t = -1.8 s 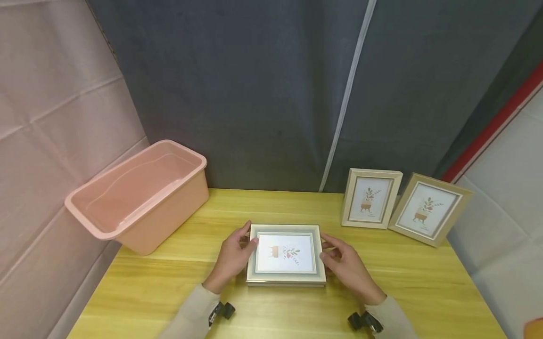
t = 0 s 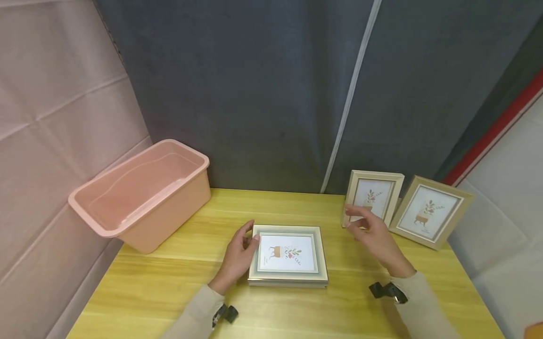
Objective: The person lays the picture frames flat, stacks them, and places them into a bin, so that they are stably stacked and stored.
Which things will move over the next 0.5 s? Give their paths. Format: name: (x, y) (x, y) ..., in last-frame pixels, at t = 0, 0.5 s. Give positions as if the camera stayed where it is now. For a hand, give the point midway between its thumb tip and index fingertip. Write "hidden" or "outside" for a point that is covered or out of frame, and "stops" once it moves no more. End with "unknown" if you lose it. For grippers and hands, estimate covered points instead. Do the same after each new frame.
right hand: (346, 216) (379, 181)

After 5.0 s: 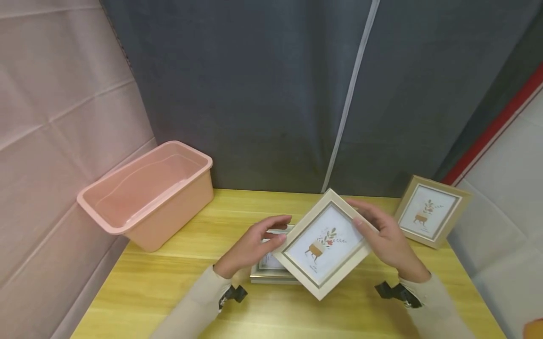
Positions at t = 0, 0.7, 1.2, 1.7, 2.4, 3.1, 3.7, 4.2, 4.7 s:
cream picture frame: (326, 245) (316, 250) (312, 244) (310, 240) (295, 240) (289, 245) stops
left hand: (289, 229) (293, 233) (288, 227) (279, 232) (266, 233) (261, 231) (261, 231) (259, 230) (263, 236)
right hand: (352, 212) (341, 218) (340, 215) (344, 216) (331, 232) (324, 244) (322, 245) (322, 246) (330, 242)

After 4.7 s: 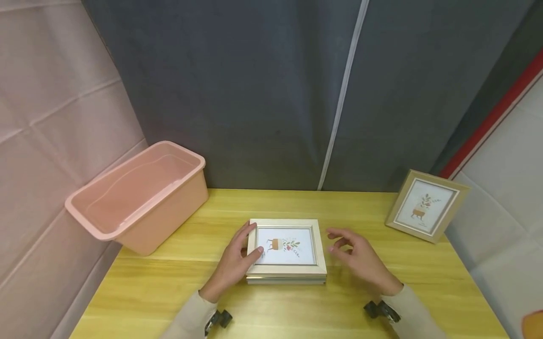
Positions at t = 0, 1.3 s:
right hand: (328, 241) (406, 188)

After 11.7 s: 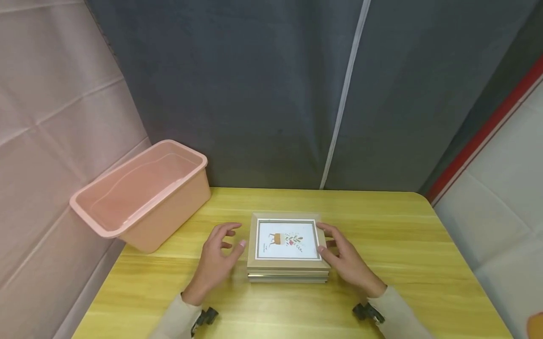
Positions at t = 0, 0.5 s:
left hand: (242, 235) (181, 217)

